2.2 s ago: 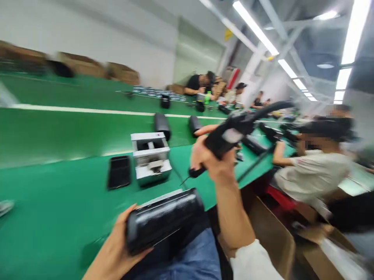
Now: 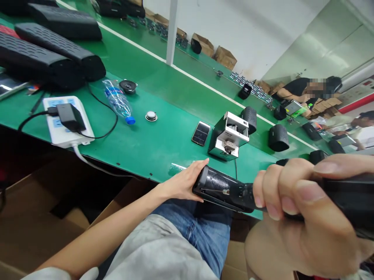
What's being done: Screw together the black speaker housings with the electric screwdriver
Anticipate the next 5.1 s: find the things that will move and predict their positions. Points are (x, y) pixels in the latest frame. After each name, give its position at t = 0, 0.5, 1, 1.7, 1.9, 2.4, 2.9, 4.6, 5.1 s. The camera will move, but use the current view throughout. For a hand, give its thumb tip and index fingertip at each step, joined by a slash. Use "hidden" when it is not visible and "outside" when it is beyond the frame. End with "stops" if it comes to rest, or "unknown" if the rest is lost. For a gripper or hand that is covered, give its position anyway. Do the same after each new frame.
black electric screwdriver: (321, 198) (281, 188) (257, 182) (307, 115) (306, 115) (293, 112) (299, 119) hidden hidden
black speaker housing: (225, 191) (216, 188) (209, 186) (221, 188) (221, 187) (216, 186) (221, 187) (224, 187) (214, 183)

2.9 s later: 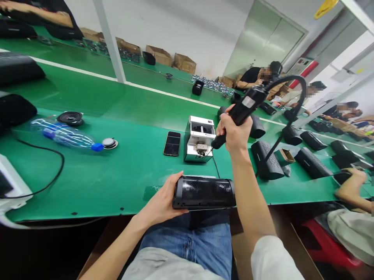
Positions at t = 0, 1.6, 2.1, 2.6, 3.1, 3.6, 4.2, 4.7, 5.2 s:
black electric screwdriver: (241, 112) hidden hidden (239, 186) (252, 107) (245, 110) (324, 200) (274, 198) (271, 194)
black speaker housing: (205, 193) (206, 192) (196, 192) (187, 192) (206, 193) (205, 193) (204, 191) (194, 195) (194, 195)

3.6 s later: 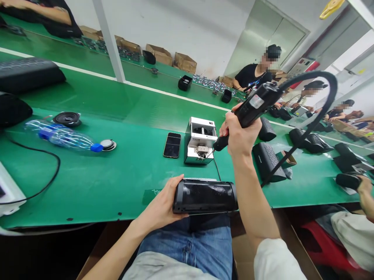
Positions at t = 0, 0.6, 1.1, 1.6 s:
black electric screwdriver: (248, 113) (341, 217) (280, 207) (277, 203)
black speaker housing: (206, 197) (205, 195) (194, 198) (194, 199)
left hand: (183, 212)/(184, 175) (185, 210)/(184, 174) (182, 201)/(178, 174) (179, 201)/(178, 174)
right hand: (226, 111)/(235, 112) (312, 202)/(342, 197) (238, 206)/(248, 194) (246, 199)/(249, 194)

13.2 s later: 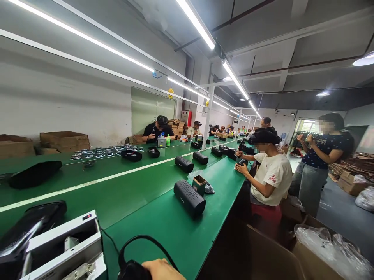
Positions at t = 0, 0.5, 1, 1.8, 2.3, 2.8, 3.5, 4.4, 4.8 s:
black electric screwdriver: hidden outside outside outside (183, 267) (106, 236) (73, 205) outside outside

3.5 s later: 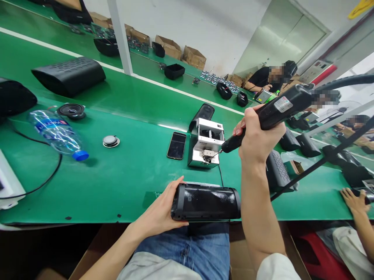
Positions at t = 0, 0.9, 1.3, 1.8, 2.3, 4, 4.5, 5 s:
black electric screwdriver: (272, 115) (259, 144) (219, 153) (216, 148) (313, 129) (225, 153) (258, 148) (319, 137)
left hand: (184, 221)/(183, 177) (188, 224)/(186, 179) (191, 235)/(188, 183) (191, 230)/(188, 184) (184, 219)/(184, 180) unknown
right hand: (244, 106)/(248, 114) (228, 127)/(244, 127) (186, 147)/(196, 151) (185, 149)/(194, 154) (268, 115)/(277, 120) (192, 152)/(212, 156) unknown

